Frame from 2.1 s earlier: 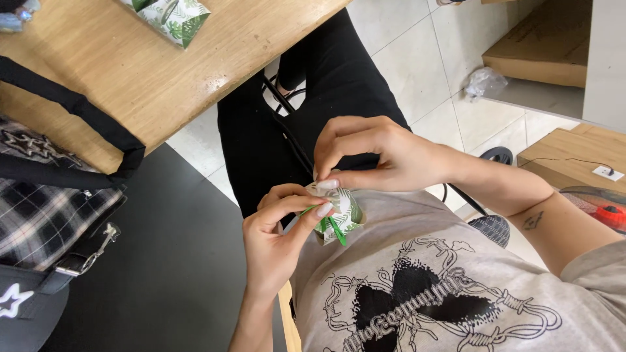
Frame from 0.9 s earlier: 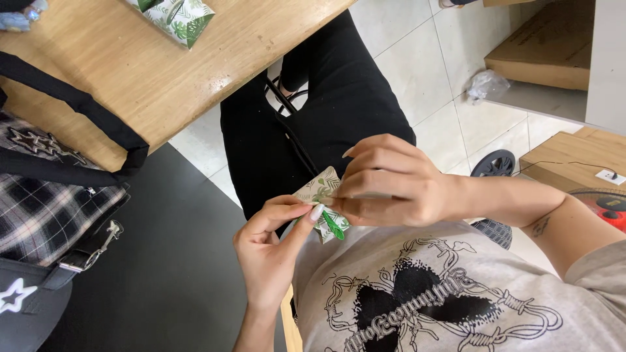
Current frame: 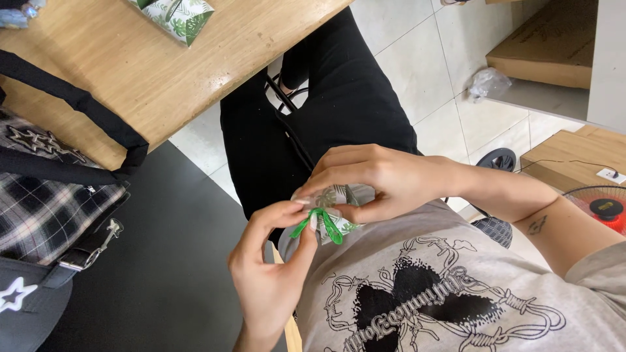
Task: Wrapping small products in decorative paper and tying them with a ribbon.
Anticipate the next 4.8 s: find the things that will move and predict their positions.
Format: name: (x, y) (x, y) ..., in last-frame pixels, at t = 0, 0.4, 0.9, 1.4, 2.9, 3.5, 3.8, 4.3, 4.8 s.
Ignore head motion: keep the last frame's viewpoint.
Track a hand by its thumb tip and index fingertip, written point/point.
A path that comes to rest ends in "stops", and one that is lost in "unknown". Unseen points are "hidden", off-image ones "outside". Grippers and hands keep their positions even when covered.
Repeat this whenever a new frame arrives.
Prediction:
leaf-patterned gift box with green ribbon: (333, 213) (335, 211) (333, 210) (330, 206) (313, 160) (299, 134) (300, 130) (279, 114) (283, 112)
left hand: (311, 227)/(299, 208) (316, 220)/(306, 213) (310, 208)/(303, 199) (303, 192)/(303, 183) (285, 181)/(262, 140) (287, 135)/(264, 88) (287, 124)/(265, 88) (243, 99)/(278, 88) (261, 92)/(311, 107)
right hand: (341, 210)/(306, 197) (342, 204)/(309, 199) (334, 199)/(322, 188) (336, 195)/(336, 184) (319, 197)/(308, 121) (344, 167)/(304, 68) (337, 162)/(292, 89) (343, 135)/(302, 46) (320, 129)/(265, 71)

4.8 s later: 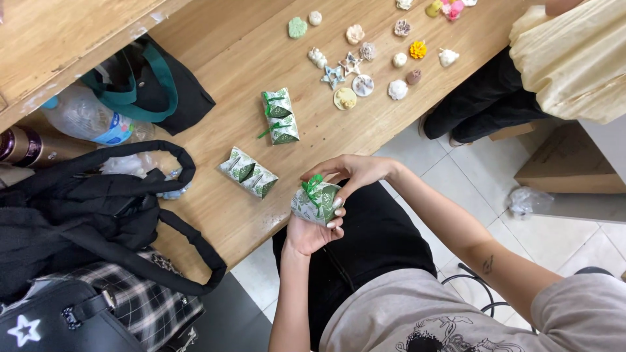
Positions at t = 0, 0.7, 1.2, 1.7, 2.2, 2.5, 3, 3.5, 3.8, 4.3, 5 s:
leaf-patterned gift box with green ribbon: (316, 200) (324, 191) (324, 193) (322, 188) (320, 184) (320, 184) (321, 180) stops
left hand: (303, 190)/(335, 196) (294, 196)/(291, 189) (307, 200)/(306, 179) (291, 177)/(304, 170) (301, 176)/(301, 174) (301, 176)/(296, 168) (306, 182)/(291, 165) (303, 177)/(300, 166) (296, 177)/(300, 170) (303, 178)/(301, 172) (306, 181)/(302, 178)
right hand: (338, 208)/(304, 178) (327, 197)/(315, 171) (329, 198)/(312, 173) (328, 193)/(312, 167) (324, 190)/(310, 165) (324, 189)/(311, 164) (323, 184)/(316, 161) (323, 182)/(315, 160) (323, 183)/(315, 160) (323, 183)/(315, 162) (321, 179)/(320, 160)

